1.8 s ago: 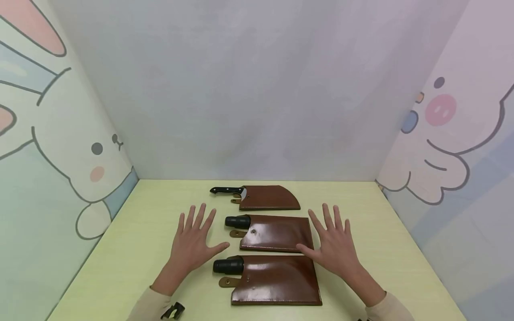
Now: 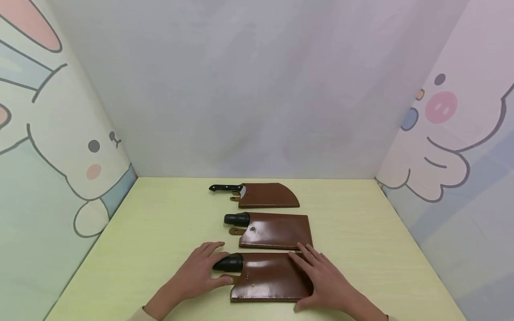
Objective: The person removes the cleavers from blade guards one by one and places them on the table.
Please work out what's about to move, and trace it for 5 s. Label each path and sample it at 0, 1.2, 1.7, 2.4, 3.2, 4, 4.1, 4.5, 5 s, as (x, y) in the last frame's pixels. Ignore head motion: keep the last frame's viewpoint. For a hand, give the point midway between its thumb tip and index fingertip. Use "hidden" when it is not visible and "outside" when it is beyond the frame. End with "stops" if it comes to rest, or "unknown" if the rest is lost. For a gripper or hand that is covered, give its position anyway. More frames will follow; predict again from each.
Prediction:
large brown leather blade guard: (275, 277) (274, 281) (272, 275) (270, 270) (271, 268) (270, 269) (270, 269) stops
left hand: (230, 272) (230, 271) (227, 267) (222, 263) (220, 260) (218, 262) (218, 262) (216, 261) (215, 258)

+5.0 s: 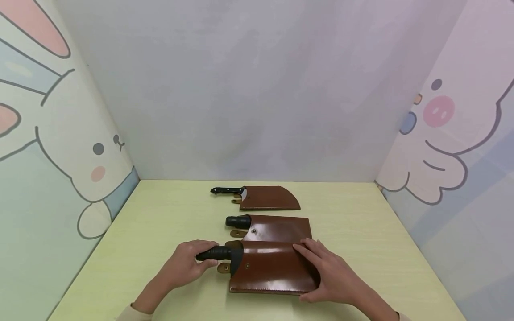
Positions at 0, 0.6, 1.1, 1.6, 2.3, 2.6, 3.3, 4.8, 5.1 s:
large black-handled cleaver: (230, 255) (231, 257) (228, 259) (225, 258) (223, 257) (220, 256) (216, 261) (202, 271) (202, 275)
large brown leather blade guard: (275, 267) (278, 267) (281, 266) (284, 266) (289, 264) (291, 263) (297, 267) (327, 274) (330, 277)
left hand: (217, 259) (212, 257) (206, 256) (203, 254) (198, 252) (194, 252) (189, 255) (169, 267) (170, 270)
right hand: (297, 275) (301, 275) (304, 275) (307, 273) (312, 271) (315, 271) (320, 275) (351, 282) (352, 285)

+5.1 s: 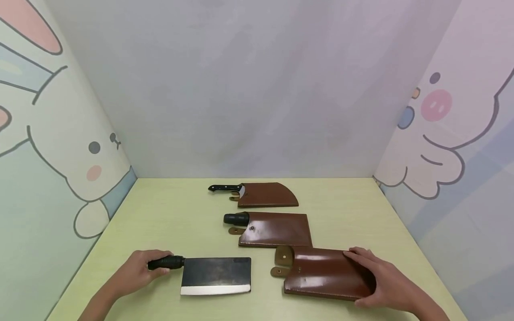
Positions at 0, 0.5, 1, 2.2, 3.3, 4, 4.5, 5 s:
left hand: (168, 268) (169, 270) (170, 271) (201, 231) (236, 220) (237, 224) (237, 224) (233, 220)
right hand: (349, 280) (348, 283) (347, 284) (328, 247) (301, 237) (296, 236) (296, 236) (295, 231)

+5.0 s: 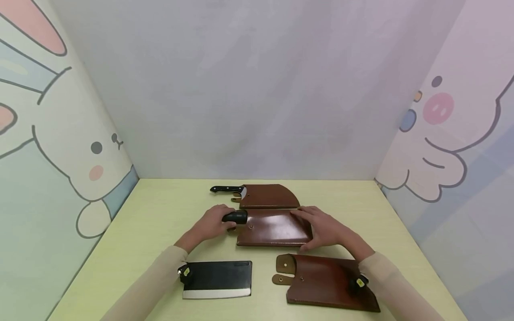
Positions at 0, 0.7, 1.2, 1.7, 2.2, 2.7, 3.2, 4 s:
medium black-handled cleaver: (239, 217) (237, 215) (237, 216) (238, 219) (238, 221) (238, 224) (236, 226) (232, 225)
medium brown leather blade guard: (275, 227) (274, 227) (275, 228) (276, 231) (278, 231) (281, 232) (283, 232) (288, 230)
left hand: (235, 221) (232, 218) (229, 222) (227, 224) (224, 224) (219, 224) (215, 225) (209, 222)
right hand: (297, 233) (297, 233) (298, 234) (301, 236) (303, 236) (305, 236) (308, 236) (313, 233)

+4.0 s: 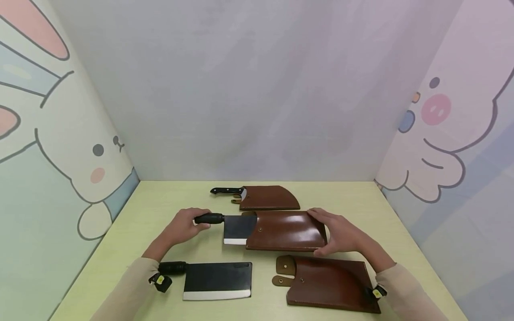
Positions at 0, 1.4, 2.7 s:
medium black-handled cleaver: (231, 226) (221, 226) (213, 227)
medium brown leather blade guard: (288, 231) (294, 230) (305, 229)
left hand: (209, 223) (194, 223) (181, 223)
right hand: (312, 234) (320, 233) (332, 234)

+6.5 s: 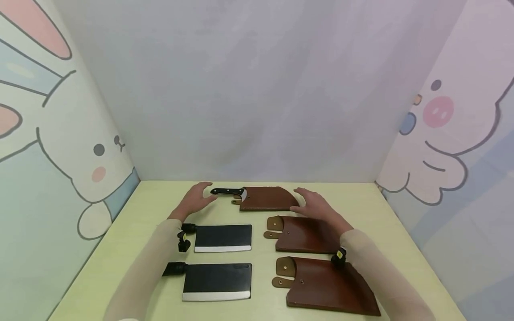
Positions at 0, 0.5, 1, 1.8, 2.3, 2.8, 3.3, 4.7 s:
left hand: (212, 191) (216, 192) (217, 193) (219, 192) (221, 193) (223, 194) (222, 196) (216, 196)

